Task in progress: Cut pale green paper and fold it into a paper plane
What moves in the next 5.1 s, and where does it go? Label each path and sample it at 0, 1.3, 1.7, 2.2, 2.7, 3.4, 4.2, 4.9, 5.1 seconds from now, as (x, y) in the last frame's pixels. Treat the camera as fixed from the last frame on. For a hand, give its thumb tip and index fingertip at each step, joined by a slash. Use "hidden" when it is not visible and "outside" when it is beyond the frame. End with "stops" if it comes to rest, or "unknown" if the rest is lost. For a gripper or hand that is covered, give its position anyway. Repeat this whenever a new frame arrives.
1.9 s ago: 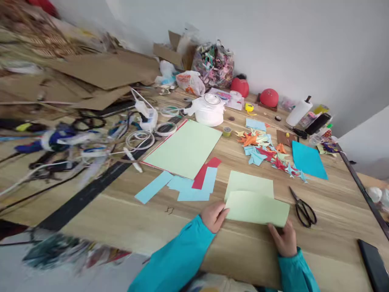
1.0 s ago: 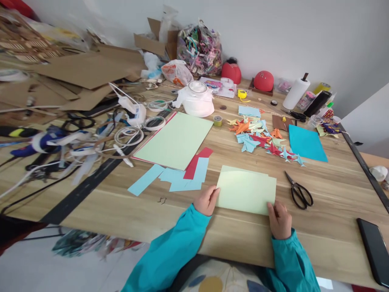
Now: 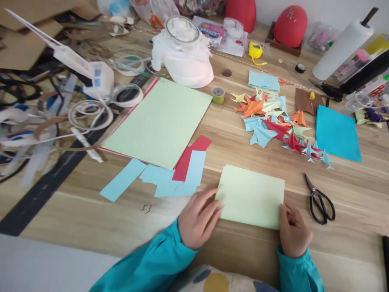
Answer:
left hand: (218, 210)/(223, 205) (234, 218)/(246, 197) (234, 220)/(246, 196) (235, 220)/(244, 196) (233, 213)/(239, 196) (234, 211)/(238, 195) (233, 210)/(238, 191) stops
right hand: (284, 206)/(286, 204) (283, 183)/(285, 177) (284, 185)/(284, 178) (284, 186)/(281, 181) (285, 186)/(279, 182) (259, 203)/(253, 184) stops

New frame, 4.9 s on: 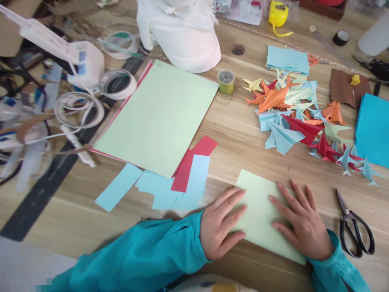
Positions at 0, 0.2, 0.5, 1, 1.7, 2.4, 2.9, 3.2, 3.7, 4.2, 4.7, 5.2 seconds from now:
left hand: (242, 234)/(249, 210) (242, 234)/(249, 210) (243, 233)/(248, 210) (254, 211)/(254, 199) (260, 212)/(265, 196) stops

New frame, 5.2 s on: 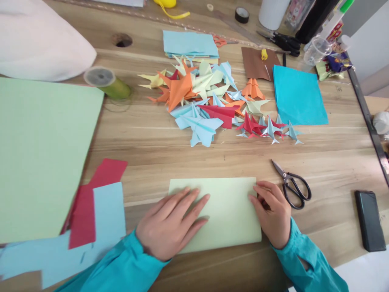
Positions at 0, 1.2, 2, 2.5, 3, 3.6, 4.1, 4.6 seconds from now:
pale green paper sheet: (215, 213) (219, 210) (222, 203) (221, 202) (224, 195) (222, 195) (220, 197) (222, 200)
left hand: (204, 215)/(208, 197) (208, 215)/(210, 195) (213, 235)/(213, 187) (204, 239)/(213, 191) (210, 218)/(212, 188) (221, 225)/(234, 210) (224, 246)/(239, 228) (240, 259)/(255, 227)
right hand: (254, 195)/(251, 190) (245, 201)/(251, 186) (238, 227)/(248, 179) (239, 225)/(247, 179) (244, 213)/(245, 171) (238, 194)/(243, 171) (248, 183)/(242, 171) (248, 184)/(242, 172)

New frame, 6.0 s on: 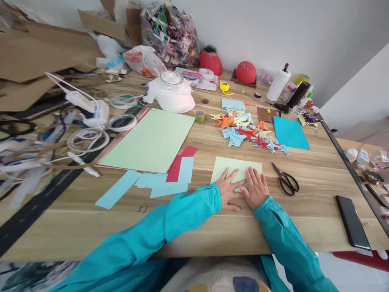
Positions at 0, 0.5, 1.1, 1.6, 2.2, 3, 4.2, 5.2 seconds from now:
left hand: (240, 213)/(249, 196) (240, 218)/(247, 199) (234, 213)/(245, 199) (228, 213)/(240, 196) (213, 210)/(224, 195) (201, 208)/(208, 195) (215, 206)/(225, 191) (222, 197)/(226, 189)
right hand: (240, 187)/(246, 170) (239, 191)/(245, 172) (241, 188)/(243, 173) (238, 191)/(243, 172) (248, 193)/(253, 174) (263, 196)/(258, 177) (259, 194)/(253, 176) (248, 196)/(244, 185)

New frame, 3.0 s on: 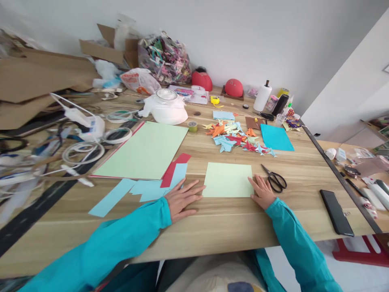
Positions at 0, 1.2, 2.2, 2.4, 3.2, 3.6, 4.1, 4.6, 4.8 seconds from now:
pale green paper sheet: (229, 180) (229, 180) (230, 178) (228, 177) (223, 171) (231, 167) (223, 170) (220, 171) (214, 168)
left hand: (195, 212)/(201, 199) (209, 209)/(218, 194) (215, 199)/(219, 192) (221, 190)/(223, 190) (223, 187)/(220, 188) (211, 180)/(213, 178) (225, 181)/(225, 180) (222, 182)/(221, 185) (215, 177)/(216, 180)
right hand: (254, 197)/(249, 179) (250, 194)/(244, 178) (240, 197)/(236, 187) (236, 193)/(233, 186) (233, 184)/(226, 185) (243, 176)/(236, 177) (234, 182)/(226, 182) (230, 184)/(225, 185) (238, 179)/(234, 179)

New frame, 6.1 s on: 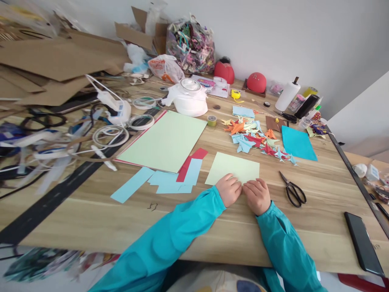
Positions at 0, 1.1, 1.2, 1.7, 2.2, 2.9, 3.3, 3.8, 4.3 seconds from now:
pale green paper sheet: (233, 171) (254, 164) (253, 164) (236, 171) (248, 166) (240, 169) (241, 172) (230, 167) (233, 169)
left hand: (243, 187)/(240, 190) (222, 170)/(224, 170) (222, 169)/(225, 169) (242, 183)/(242, 184) (227, 174)/(229, 174) (237, 180)/(238, 181) (242, 187)/(241, 188) (229, 176)/(231, 178) (233, 180)/(235, 182)
right hand: (247, 189)/(240, 188) (268, 179)/(265, 178) (267, 180)/(264, 178) (251, 187)/(247, 187) (264, 180)/(261, 179) (255, 184)/(250, 184) (245, 189)/(240, 189) (259, 183)/(255, 183) (251, 186)/(246, 182)

